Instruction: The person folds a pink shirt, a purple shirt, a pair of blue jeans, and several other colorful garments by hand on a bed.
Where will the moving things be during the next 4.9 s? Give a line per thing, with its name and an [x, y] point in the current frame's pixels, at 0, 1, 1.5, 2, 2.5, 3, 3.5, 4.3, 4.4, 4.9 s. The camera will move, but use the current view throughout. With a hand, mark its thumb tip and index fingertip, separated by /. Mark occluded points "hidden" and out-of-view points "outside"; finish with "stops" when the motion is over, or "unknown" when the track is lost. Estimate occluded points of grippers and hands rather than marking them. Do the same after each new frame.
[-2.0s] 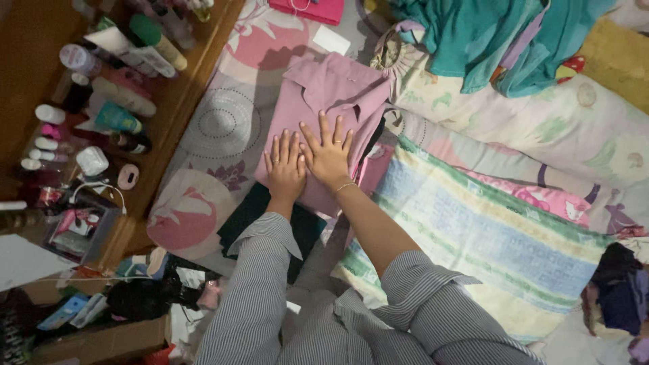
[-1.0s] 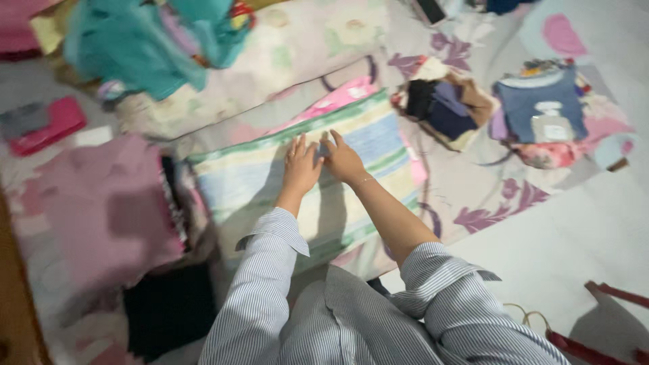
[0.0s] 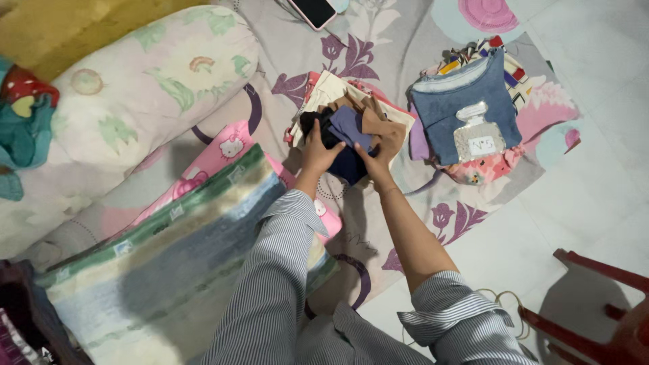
blue denim shirt with perfume bottle print: [467, 112] [466, 115] [378, 145] [349, 195] [232, 294] [235, 292] [227, 264] [198, 254] [198, 259] [178, 266]
bunch of navy, black and purple cloths: [343, 140] [369, 216] [378, 226] stops
left hand: [343, 143]/[313, 118] [392, 196]/[385, 186] [375, 158]/[375, 149] [306, 191]/[285, 134] outside unknown
right hand: [357, 145]/[378, 132] [448, 163]/[456, 147] [389, 186]/[390, 179] [412, 198]/[424, 159] [332, 326]/[339, 284] outside outside [258, 250]/[234, 237] [264, 245]/[238, 231] [233, 245]/[225, 224]

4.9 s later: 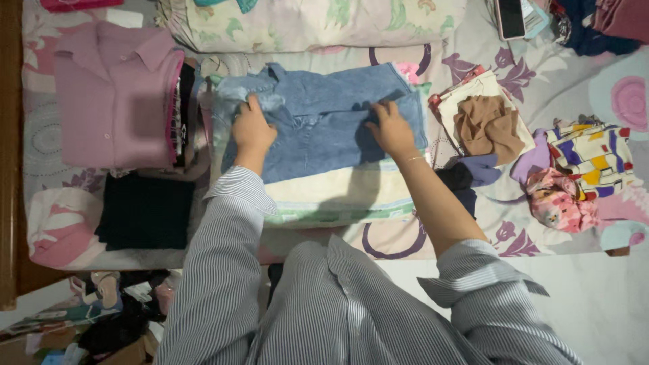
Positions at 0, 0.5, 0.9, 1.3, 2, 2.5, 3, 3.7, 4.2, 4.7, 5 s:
blue denim shirt with perfume bottle print: [319, 120] [320, 115] [320, 127] [324, 130] [327, 129] [325, 146] [326, 144] [323, 143] [301, 145] [298, 149] [297, 139]
left hand: [277, 125]/[256, 97] [287, 166]/[288, 165] [305, 195]/[294, 193] [295, 102]/[292, 97] [282, 92]/[278, 86] [294, 175]/[285, 169] [325, 145]/[319, 125] [351, 165]/[348, 142] [239, 144]/[260, 142] [268, 156]/[249, 143] [280, 123]/[290, 126]
right hand: [368, 128]/[375, 110] [368, 155]/[367, 147] [380, 179]/[380, 173] [354, 95]/[353, 85] [352, 79]/[350, 72] [374, 144]/[371, 134] [341, 147]/[340, 124] [392, 131]/[397, 123] [265, 166]/[268, 134] [331, 144]/[345, 124] [321, 134]/[319, 117]

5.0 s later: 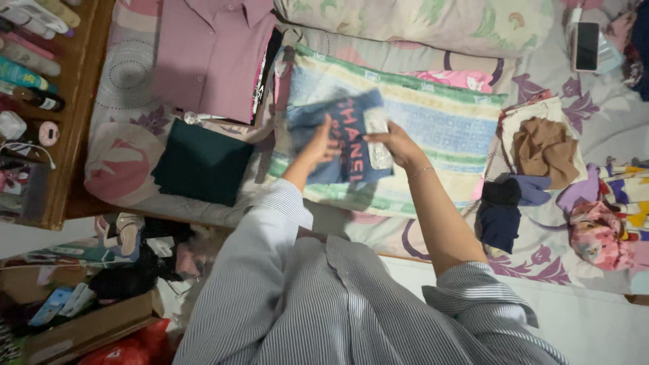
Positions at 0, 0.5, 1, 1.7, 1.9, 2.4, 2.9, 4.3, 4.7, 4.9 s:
blue denim shirt with perfume bottle print: [340, 139] [330, 133] [325, 141] [325, 135] [262, 79] outside [44, 224] stops
white garment with colorful geometric blocks: [626, 195] [626, 195] [626, 195] [626, 195] [626, 195] [626, 195] [626, 195] [626, 195] [636, 193] outside
pink floral garment: [604, 237] [604, 237] [604, 237] [604, 237] [604, 237] hidden hidden [528, 226] [532, 214] [534, 205]
lilac garment: [581, 193] [581, 193] [581, 193] [581, 193] [581, 193] hidden hidden [537, 182] [546, 176] [539, 179]
left hand: [325, 119]/[331, 124] [306, 132]/[306, 132] [303, 148]/[291, 134] [316, 131]/[307, 120] [278, 88]/[267, 70] [200, 50]/[175, 23] [213, 59]/[193, 31] [506, 196]/[499, 176] [536, 198]/[514, 177] [559, 187]/[542, 180]
right hand: [367, 139]/[367, 122] [330, 191]/[316, 170] [361, 150]/[362, 150] [362, 140]/[359, 138] [325, 98]/[325, 89] [231, 55]/[234, 24] [231, 68]/[234, 38] [538, 228]/[551, 246] [545, 214]/[553, 217] [552, 196]/[558, 193]

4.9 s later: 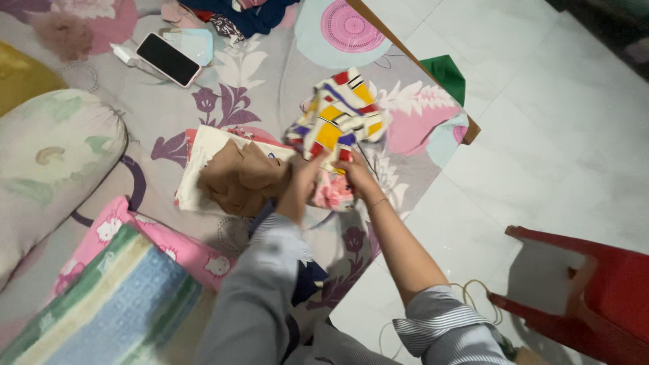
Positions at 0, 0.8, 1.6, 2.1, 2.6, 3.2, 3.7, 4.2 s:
white garment with colorful geometric blocks: [338, 120] [227, 272] outside outside outside outside outside outside
pink floral garment: [333, 191] [312, 240] stops
lilac garment: [305, 175] [230, 349] stops
left hand: [329, 150]/[323, 148] [181, 227]/[221, 226] outside outside outside outside unknown
right hand: [335, 163]/[337, 151] [225, 271]/[224, 268] outside outside outside outside outside outside

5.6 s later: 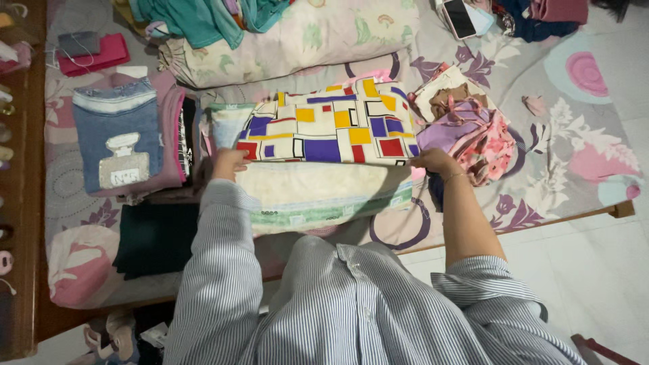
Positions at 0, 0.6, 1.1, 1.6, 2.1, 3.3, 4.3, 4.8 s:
white garment with colorful geometric blocks: [327, 127] [330, 98] [345, 80] [360, 110] [347, 22] [339, 122] [267, 114] [153, 127]
left hand: [250, 145]/[246, 144] [332, 57]/[321, 45] [337, 98]/[314, 89] [298, 99]/[289, 84] [274, 32]/[271, 16] [308, 137]/[303, 139] [258, 139]/[258, 131] [174, 159]/[167, 158]
right hand: [410, 163]/[412, 160] [351, 74]/[348, 60] [378, 35]/[379, 20] [434, 66]/[429, 62] [405, 39]/[408, 10] [370, 124]/[378, 116] [280, 108]/[275, 100] [193, 134]/[189, 134]

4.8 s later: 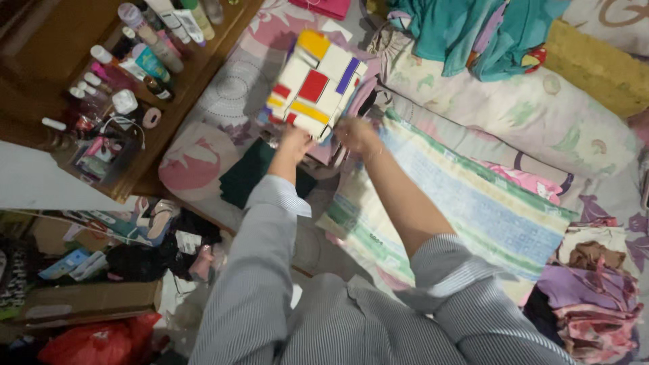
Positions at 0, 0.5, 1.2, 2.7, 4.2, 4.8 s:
white garment with colorful geometric blocks: [314, 86] [273, 81] stops
pink floral garment: [600, 337] [600, 337] [586, 332] [644, 349] outside [597, 340]
left hand: [308, 125]/[300, 116] [342, 124]/[305, 112] [498, 271]/[495, 267] [639, 307]/[645, 309] [644, 335]/outside [548, 193]/[561, 184]
right hand: [342, 118]/[337, 114] [380, 153]/[378, 143] [518, 292]/[528, 293] [598, 317]/[571, 292] [572, 293]/[594, 260] outside

